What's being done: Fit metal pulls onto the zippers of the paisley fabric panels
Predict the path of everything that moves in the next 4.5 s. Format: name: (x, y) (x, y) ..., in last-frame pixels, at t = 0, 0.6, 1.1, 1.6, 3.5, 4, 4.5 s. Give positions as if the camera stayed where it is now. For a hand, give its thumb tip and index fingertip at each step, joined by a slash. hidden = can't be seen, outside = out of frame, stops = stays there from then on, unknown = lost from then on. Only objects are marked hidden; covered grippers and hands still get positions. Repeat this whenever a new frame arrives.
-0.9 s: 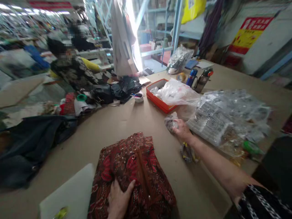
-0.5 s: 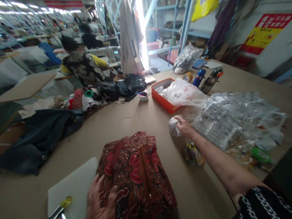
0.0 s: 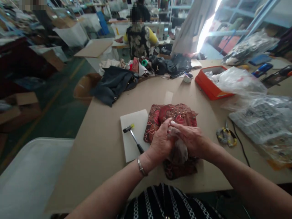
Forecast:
white plastic bag of zipper pulls: (178, 148) (142, 161) (139, 161) (131, 152) (164, 137) (143, 148) (133, 153)
eyeglasses: hidden hidden hidden hidden (221, 157) (289, 118) hidden
left hand: (177, 136)/(174, 119) (130, 156)/(132, 160) (130, 158)/(133, 156) (120, 158)/(122, 156) (203, 143)/(193, 131) unknown
right hand: (178, 133)/(170, 124) (143, 164)/(135, 156) (136, 155)/(136, 152) (125, 158)/(125, 161) (245, 157)/(236, 163) (283, 125)/(283, 126) (225, 137)/(221, 136)

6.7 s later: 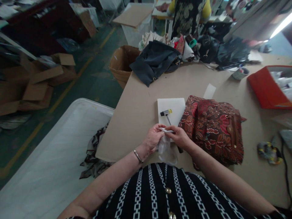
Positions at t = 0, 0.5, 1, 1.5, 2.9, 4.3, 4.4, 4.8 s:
white plastic bag of zipper pulls: (167, 147) (171, 149) (159, 143) (156, 131) (149, 124) (145, 124) (136, 123) (140, 122)
white plastic board: (171, 114) (171, 114) (171, 114) (171, 114) (171, 114) (171, 114) (171, 114) (171, 120)
left hand: (167, 134)/(165, 127) (172, 139)/(170, 131) (159, 129)/(155, 127) (151, 118)/(152, 113) (132, 125)/(129, 121) (128, 122)/(129, 123) (121, 121)/(121, 122) (123, 123)/(121, 122)
right hand: (165, 134)/(164, 132) (169, 132)/(169, 128) (169, 145)/(168, 144) (156, 136)/(155, 135) (166, 125)/(167, 120) unknown

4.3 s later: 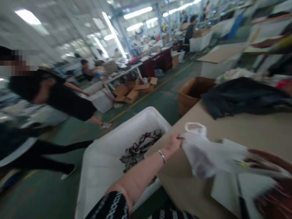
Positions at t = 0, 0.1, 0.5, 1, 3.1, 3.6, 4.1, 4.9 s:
white plastic bag of zipper pulls: (203, 155) (192, 147) (194, 148) (198, 152) (182, 156) (181, 145) (187, 146) (190, 143)
white plastic board: (233, 179) (233, 179) (239, 171) (219, 198) stops
left hand: (185, 143)/(186, 144) (179, 138)/(178, 138) (180, 141)/(176, 138) (188, 143)/(187, 137) (178, 148)/(179, 139) (169, 134)/(170, 136) (195, 139)/(198, 136) (185, 159)/(188, 145)

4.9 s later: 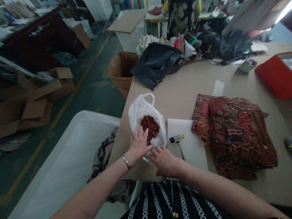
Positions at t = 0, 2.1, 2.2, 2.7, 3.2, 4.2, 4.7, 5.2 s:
white plastic bag of zipper pulls: (147, 127) (159, 105) stops
small mallet with black handle: (180, 149) (152, 157) (153, 157) (152, 132) stops
paisley zipper panel: (249, 133) (207, 159) (194, 177) (183, 155) (182, 138) stops
paisley zipper panel: hidden (235, 127) (235, 127) (235, 127) (234, 119) (195, 160) (201, 158) (210, 158)
left hand: (152, 144)/(147, 129) (155, 148)/(159, 149) (153, 146)/(159, 144) (180, 153)/(185, 148) (182, 152)/(185, 146) (182, 143)/(177, 144) (187, 152)/(191, 147) (177, 151)/(184, 147)
right hand: (154, 169)/(149, 153) (218, 164)/(213, 165) (211, 170)/(206, 171) (188, 141)/(186, 140) (238, 117)/(240, 117) (207, 147)/(206, 149) (207, 145)/(205, 144) (222, 112)/(217, 112)

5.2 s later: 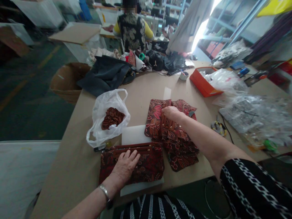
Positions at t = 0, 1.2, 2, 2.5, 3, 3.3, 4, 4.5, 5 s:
paisley zipper panel: (162, 120) (159, 120) (129, 192) (133, 170) (129, 158) stops
paisley zipper panel: hidden hidden (158, 120) (158, 120) (158, 121) (158, 120) (134, 200) (135, 175) (132, 176)
left hand: (130, 162)/(140, 155) (134, 166)/(138, 158) (127, 168)/(123, 171) (129, 154)/(127, 155) (135, 166)/(142, 159) (135, 166)/(142, 159) (129, 179)/(126, 181) (130, 160)/(130, 160) (134, 173)/(141, 165)
right hand: (166, 114)/(164, 114) (161, 118)/(163, 117) (155, 169)/(153, 166) (154, 151)/(156, 154) (161, 121)/(161, 122) (162, 119)/(162, 115) (152, 177)/(149, 175) (154, 155)/(156, 157) (160, 122)/(160, 121)

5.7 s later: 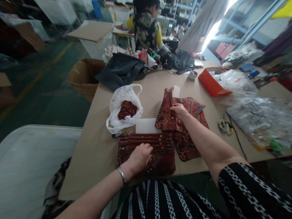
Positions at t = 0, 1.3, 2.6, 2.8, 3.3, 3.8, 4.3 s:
paisley zipper panel: hidden (151, 163) (149, 148) stops
paisley zipper panel: hidden (178, 115) (176, 109) (172, 117) (151, 170) (149, 165) (146, 163)
left hand: (150, 155)/(153, 151) (145, 150)/(145, 150) (152, 161)/(156, 156) (154, 160)/(160, 151) (147, 160)/(144, 162) (146, 157)/(147, 155) (146, 164)/(154, 158)

